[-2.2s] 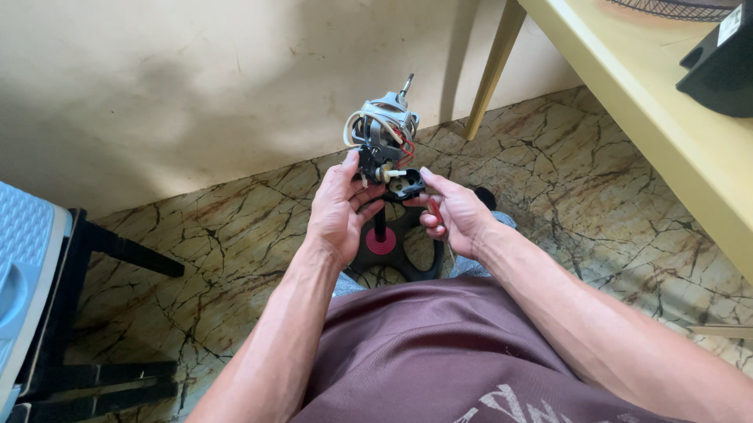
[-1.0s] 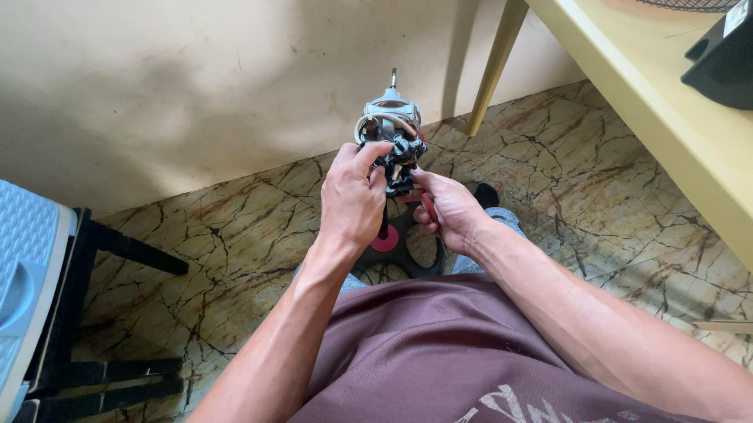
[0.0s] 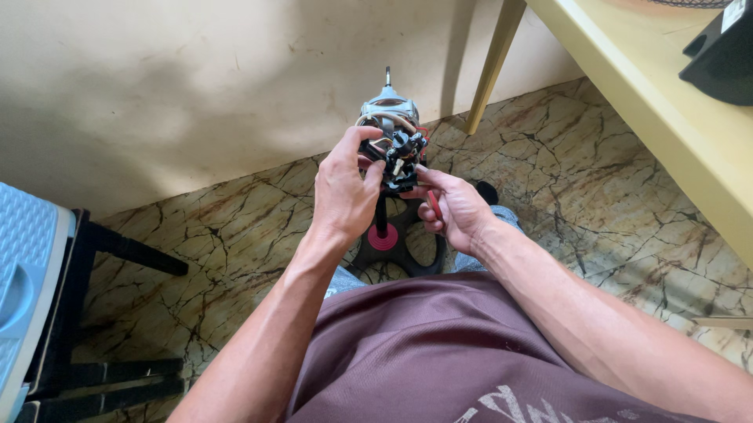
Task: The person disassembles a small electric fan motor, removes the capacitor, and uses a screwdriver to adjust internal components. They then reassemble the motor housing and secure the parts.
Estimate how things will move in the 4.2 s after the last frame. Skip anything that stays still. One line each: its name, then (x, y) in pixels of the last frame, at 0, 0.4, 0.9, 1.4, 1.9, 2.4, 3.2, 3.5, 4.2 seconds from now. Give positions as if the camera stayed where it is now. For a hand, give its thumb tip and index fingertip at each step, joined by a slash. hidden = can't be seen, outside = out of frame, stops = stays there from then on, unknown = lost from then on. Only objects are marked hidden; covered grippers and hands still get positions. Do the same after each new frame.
black plastic gearbox housing: (402, 180) (407, 180) (409, 182) (403, 186) (383, 190) (377, 190) (384, 184) (385, 181) (403, 182)
left hand: (380, 163)/(376, 132) (370, 159)/(363, 133) (370, 162)/(363, 136) (372, 166)/(362, 144) (365, 167)/(356, 142) (350, 168)/(341, 144) (359, 176)/(353, 149) (358, 175)/(350, 148) (335, 168)/(322, 148)
right hand: (422, 167)/(412, 183) (430, 167)/(416, 184) (432, 168)/(420, 185) (423, 165)/(404, 198) (407, 179)/(401, 188) (386, 212)/(379, 178) (380, 206)/(392, 175) (380, 201)/(392, 176) (405, 202)/(413, 171)

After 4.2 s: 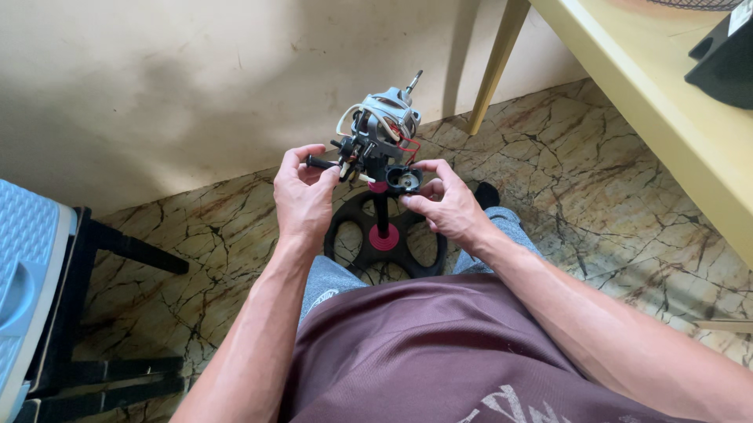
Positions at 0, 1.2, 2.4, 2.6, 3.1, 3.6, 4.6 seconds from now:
black plastic gearbox housing: (404, 181) (413, 178) (414, 179) (415, 180) (423, 176) (428, 175) (438, 166)
red-handled screwdriver: hidden hidden hidden hidden (461, 207) (462, 207) (476, 197)
left hand: (336, 167)/(323, 147) (349, 170)/(344, 155) (400, 188)/(399, 184) (407, 195)/(400, 191) (408, 191)/(415, 202) (423, 192)/(414, 189) (412, 184)/(410, 173)
right hand: (406, 201)/(414, 170) (416, 195)/(419, 165) (429, 190)/(426, 169) (435, 186)/(424, 169) (446, 170)/(437, 168) (450, 162)/(446, 178) (460, 149)/(457, 170)

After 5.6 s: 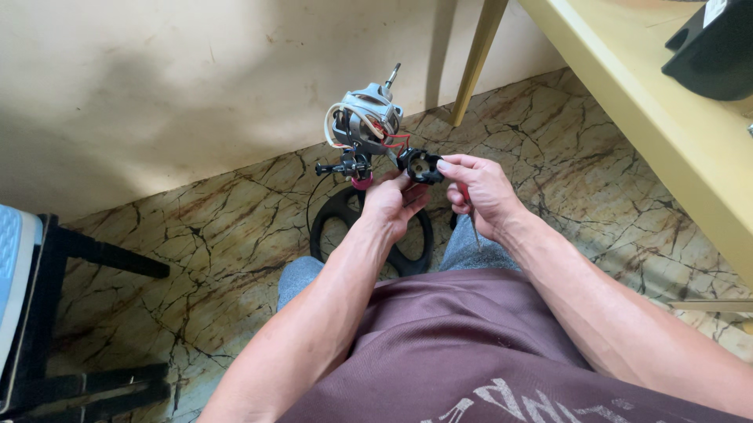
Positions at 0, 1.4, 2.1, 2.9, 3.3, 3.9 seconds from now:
black plastic gearbox housing: (421, 166) (410, 153) (405, 168) (398, 186) (386, 186) (396, 180)
red-handled screwdriver: (466, 197) hidden hidden (456, 235) (451, 237) (436, 209)
left hand: (408, 171)/(412, 168) (398, 165)/(406, 170) (393, 176)/(399, 179) (380, 180)/(388, 181) (375, 183)/(376, 182) (329, 174)/(345, 174)
right hand: (444, 163)/(438, 164) (420, 173)/(422, 147) (418, 176)/(418, 165) (410, 174)/(407, 175) (411, 173)/(407, 177) (415, 176)/(412, 185)

